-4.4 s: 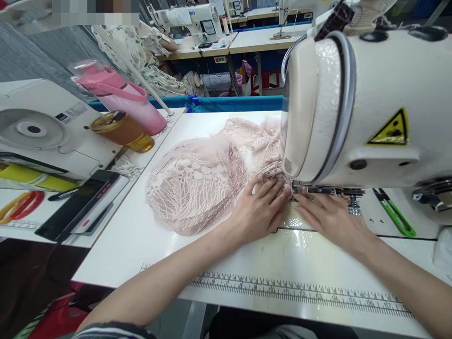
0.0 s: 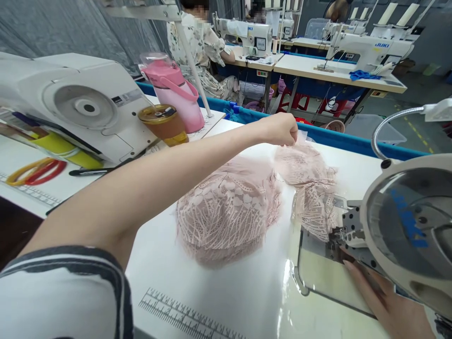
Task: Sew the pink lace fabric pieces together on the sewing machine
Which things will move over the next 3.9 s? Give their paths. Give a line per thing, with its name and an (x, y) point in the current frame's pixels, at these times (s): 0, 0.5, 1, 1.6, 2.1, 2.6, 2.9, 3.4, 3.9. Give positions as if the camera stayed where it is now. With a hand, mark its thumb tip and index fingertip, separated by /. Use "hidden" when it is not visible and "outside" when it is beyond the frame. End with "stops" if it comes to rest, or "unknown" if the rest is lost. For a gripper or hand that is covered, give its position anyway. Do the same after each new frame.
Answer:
pink lace piece: (225, 213) (225, 213) (234, 213) (331, 301) (313, 283) (306, 268) (306, 260) (304, 259) (304, 263)
left hand: (288, 146)/(293, 147) (290, 210)/(297, 213) (231, 210)/(234, 209) outside/(356, 317) (334, 299)/(345, 273) (324, 282)/(338, 256) (322, 271)/(335, 252) (321, 270)/(334, 251) (330, 274)/(340, 255)

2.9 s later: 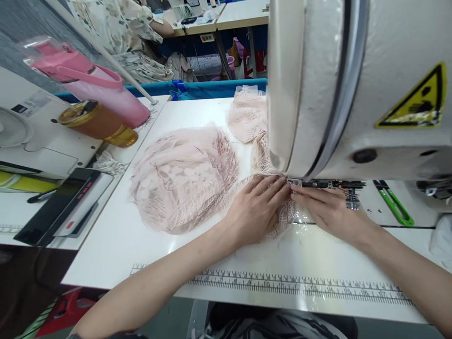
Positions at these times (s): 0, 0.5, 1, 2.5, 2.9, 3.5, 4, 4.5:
pink lace piece: (272, 205) (270, 205) (268, 207) (268, 191) (266, 187) (264, 184) (265, 186) (267, 187)
left hand: (277, 207)/(289, 188) (277, 207)/(288, 188) (279, 206)/(289, 189) (280, 208)/(293, 194) (273, 211)/(290, 193) (267, 202)/(287, 191) (272, 206)/(285, 189) (278, 208)/(285, 189)

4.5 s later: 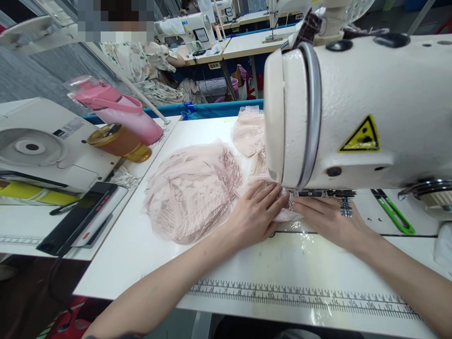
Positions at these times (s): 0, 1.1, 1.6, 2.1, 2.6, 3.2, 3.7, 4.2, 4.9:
pink lace piece: (270, 198) (263, 188) (261, 184) (262, 183) (261, 183) (263, 183) (264, 181) (267, 191) (263, 187)
left hand: (281, 218)/(287, 200) (280, 215)/(283, 211) (281, 215)/(286, 203) (285, 217)/(287, 202) (286, 219)/(288, 202) (282, 217)/(286, 212) (277, 212)/(283, 207) (281, 223)/(270, 230) (283, 235)/(290, 206)

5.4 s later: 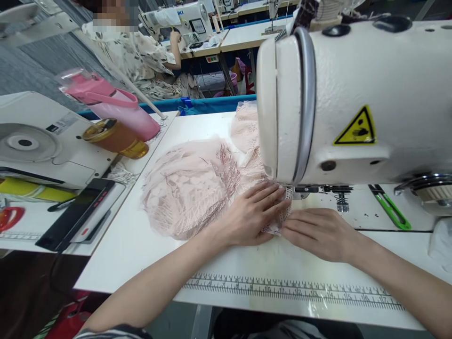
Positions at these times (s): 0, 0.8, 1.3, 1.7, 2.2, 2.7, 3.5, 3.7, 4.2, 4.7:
pink lace piece: (258, 181) (258, 179) (258, 176) (257, 177) (257, 172) (256, 171) (257, 170) (258, 170) (257, 166) (256, 166)
left hand: (278, 230)/(290, 202) (279, 223)/(292, 199) (281, 221)/(297, 196) (283, 219)/(291, 209) (278, 213)/(285, 204) (280, 212)/(286, 201) (288, 219)/(288, 198) (288, 219)/(288, 198) (285, 215)/(286, 196) (287, 215)/(284, 194)
right hand: (289, 229)/(284, 232) (306, 218)/(289, 221) (310, 208)/(297, 213) (303, 214)/(291, 217) (299, 213)/(283, 215) (304, 207)/(289, 208) unknown

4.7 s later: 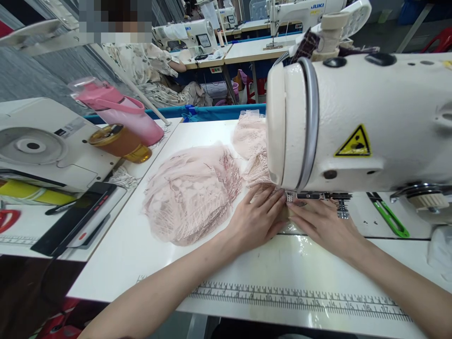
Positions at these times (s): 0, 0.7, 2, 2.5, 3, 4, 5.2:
pink lace piece: (191, 194) (191, 194) (191, 194) (189, 200) (156, 190) (283, 260) (268, 254)
left hand: (288, 221)/(285, 200) (289, 223)/(283, 198) (214, 209)/(207, 204) (153, 196)/(164, 207) (66, 143)/(93, 161) (262, 218)/(264, 220) (290, 236)/(293, 212)

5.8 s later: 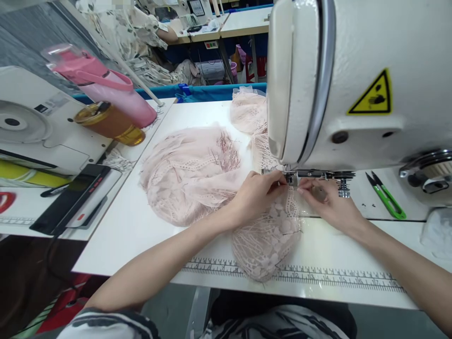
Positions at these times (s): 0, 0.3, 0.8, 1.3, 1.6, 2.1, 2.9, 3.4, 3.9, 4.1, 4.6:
pink lace piece: (268, 231) (269, 228) (269, 225) (269, 220) (267, 220) (267, 220) (268, 209) (266, 202) (268, 193) stops
left hand: (285, 185)/(284, 190) (286, 183)/(281, 182) (292, 211)/(294, 190) (291, 202)/(293, 186) (290, 202)/(293, 185) (290, 201)/(292, 185) (274, 270)/(272, 256) (282, 241)/(275, 224) (276, 210)/(275, 218) (279, 209)/(277, 217) (278, 220)/(289, 196)
right hand: (302, 190)/(302, 194) (305, 194)/(293, 187) (309, 193)/(293, 184) (304, 192)/(294, 181) (303, 190)/(291, 181) (305, 197)/(291, 186) (312, 206)/(298, 209) (307, 210)/(299, 211) (301, 213)/(293, 208) (302, 216)/(290, 216) (303, 212)/(290, 212)

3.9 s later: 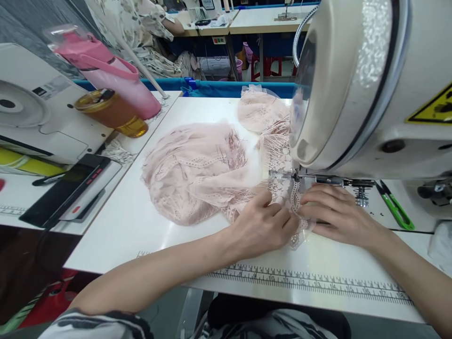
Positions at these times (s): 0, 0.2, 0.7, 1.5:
left hand: (286, 213)/(283, 222) (288, 212)/(285, 220) (285, 224)/(296, 200) (299, 226)/(301, 199)
right hand: (309, 218)/(301, 212) (311, 221)/(299, 220) (312, 217)/(299, 217) (314, 209)/(305, 206)

